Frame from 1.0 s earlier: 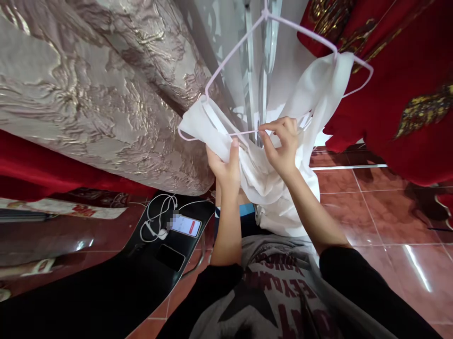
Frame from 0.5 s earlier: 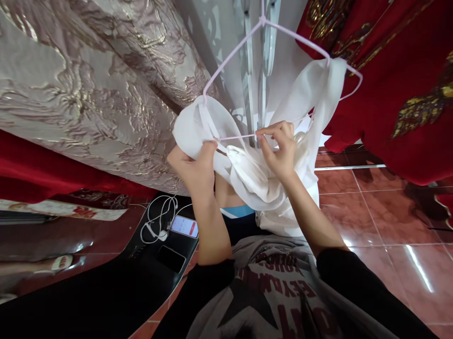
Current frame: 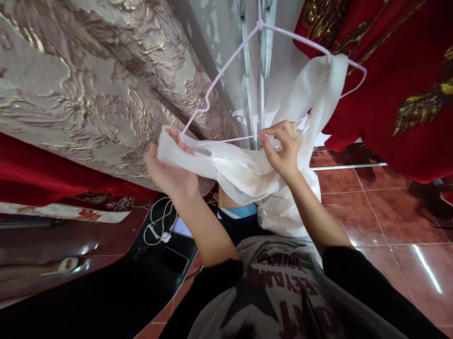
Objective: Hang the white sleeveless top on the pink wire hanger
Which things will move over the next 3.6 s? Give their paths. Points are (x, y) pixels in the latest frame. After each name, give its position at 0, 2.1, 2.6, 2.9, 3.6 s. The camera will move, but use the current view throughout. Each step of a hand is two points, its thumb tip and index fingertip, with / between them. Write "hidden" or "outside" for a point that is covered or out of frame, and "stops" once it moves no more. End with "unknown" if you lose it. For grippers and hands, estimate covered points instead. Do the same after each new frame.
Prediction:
white sleeveless top: (275, 181) (270, 184) (261, 181) (261, 181) (265, 181)
left hand: (155, 139)/(172, 131) (224, 146)/(225, 148) unknown
right hand: (262, 137)/(258, 137) (287, 130)/(287, 125) (286, 127)/(285, 125) (286, 129)/(285, 127) (289, 127)/(289, 123)

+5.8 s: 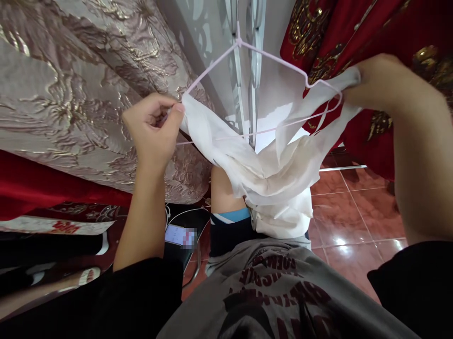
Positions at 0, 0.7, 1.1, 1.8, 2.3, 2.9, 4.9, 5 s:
white sleeveless top: (270, 177) (268, 177) (267, 179) (271, 180) (269, 185) (271, 186) (276, 181) (276, 182)
left hand: (180, 111)/(185, 114) (177, 110)/(182, 113) (179, 111)/(182, 114) (194, 110)/(190, 115) (232, 152)/(213, 143) (218, 135)/(220, 145) (191, 136)/(210, 147) (198, 138)/(216, 146)
right hand: (346, 97)/(339, 95) (330, 114)/(319, 89) unknown

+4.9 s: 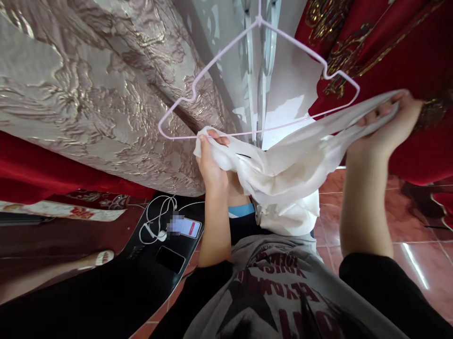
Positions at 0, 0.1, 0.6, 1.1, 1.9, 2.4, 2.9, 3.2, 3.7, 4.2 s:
white sleeveless top: (285, 177) (285, 178) (278, 183) (271, 177) (274, 177) (279, 175) (269, 173) (272, 174) (273, 180) (270, 181)
pink wire hanger: (258, 87) (258, 87) (276, 81) (276, 80) (276, 80) (262, 84) (260, 85) (263, 80) (270, 84) (266, 86)
left hand: (197, 127)/(217, 140) (204, 129)/(222, 139) (222, 139)/(230, 144) (179, 112)/(186, 123) (218, 99)/(210, 122) (194, 95)/(195, 113) (197, 93)/(199, 112) (206, 99)/(206, 108) (239, 154)/(225, 146) (224, 157)/(221, 154)
right hand: (378, 62)/(341, 63) (347, 84)/(328, 73) (280, 120)/(284, 134) (281, 121)/(295, 140) (291, 132)/(286, 142) unknown

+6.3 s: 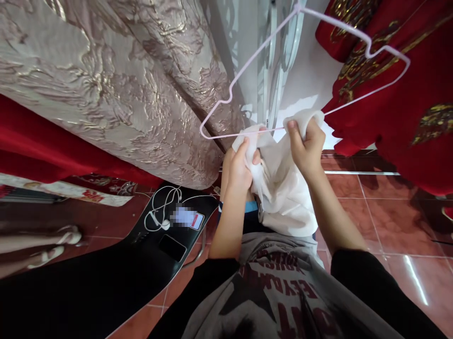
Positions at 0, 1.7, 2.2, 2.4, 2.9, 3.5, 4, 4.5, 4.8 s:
white sleeveless top: (282, 181) (284, 173) (283, 173) (284, 176) (280, 178) (281, 180) (286, 175) (293, 174) (293, 170)
pink wire hanger: (294, 77) (289, 75) (290, 72) (289, 75) (283, 78) stops
left hand: (249, 134)/(257, 135) (226, 82)/(200, 115) (233, 130)/(218, 112) (244, 143)/(229, 135) (240, 137)/(233, 137) (175, 126)/(176, 116) (243, 123)/(243, 129) (243, 124)/(243, 130) (241, 120)/(241, 129)

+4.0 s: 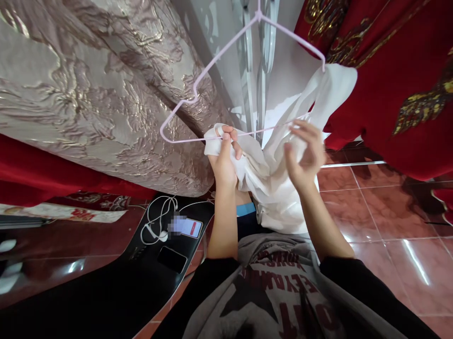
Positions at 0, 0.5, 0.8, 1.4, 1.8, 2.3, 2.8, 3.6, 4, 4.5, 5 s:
white sleeveless top: (277, 175) (284, 174) (284, 169) (284, 176) (287, 177) (291, 180) (273, 181) (267, 174) (278, 173) (287, 167) (277, 165)
pink wire hanger: (256, 83) (256, 83) (256, 83) (256, 83) (256, 83) (256, 83) (262, 84) (268, 80) (262, 81) (266, 75) (261, 81)
left hand: (229, 127)/(231, 133) (229, 128)/(230, 134) (227, 125)/(229, 133) (232, 126)/(232, 133) (230, 127)/(231, 133) (231, 129)/(230, 134) (232, 137)/(230, 138) (215, 91)/(206, 113) (195, 94)/(185, 121) (199, 97)/(187, 123) (190, 86)/(188, 118)
right hand: (289, 144)/(293, 126) (311, 108)/(305, 120) (373, 42)/(339, 63) (331, 115)/(324, 101) (409, 121)/(363, 131) (451, 115)/(407, 141) (274, 126)/(280, 137) (280, 125)/(281, 137) (342, 104)/(346, 108) (408, 73)/(362, 80) (336, 92)/(333, 94)

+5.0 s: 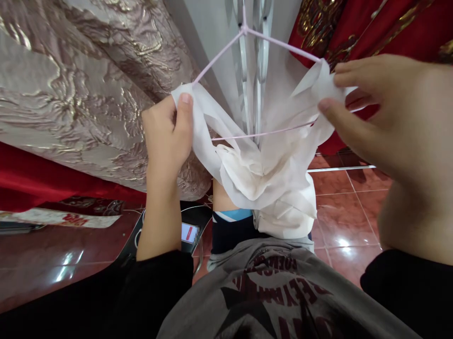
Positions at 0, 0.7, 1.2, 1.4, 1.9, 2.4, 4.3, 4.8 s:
white sleeveless top: (270, 171) (266, 182) (269, 182) (268, 183) (275, 187) (276, 180) (262, 177) (282, 172)
pink wire hanger: (255, 90) (256, 91) (257, 92) (257, 92) (244, 93) (248, 96) (266, 92) (262, 90)
left hand: (186, 95)/(184, 126) (213, 149)/(198, 144) (219, 148)/(221, 144) (194, 127)/(199, 118) (210, 142)/(219, 140) (219, 139)/(226, 143) (206, 107)/(189, 126) (197, 108)/(198, 125)
right hand: (323, 104)/(321, 105) (254, 138)/(248, 135) (257, 137)/(254, 138) (258, 137)/(255, 138) (255, 141)/(248, 140) (302, 126)/(314, 113) (277, 136)/(281, 130) (355, 96)/(372, 110)

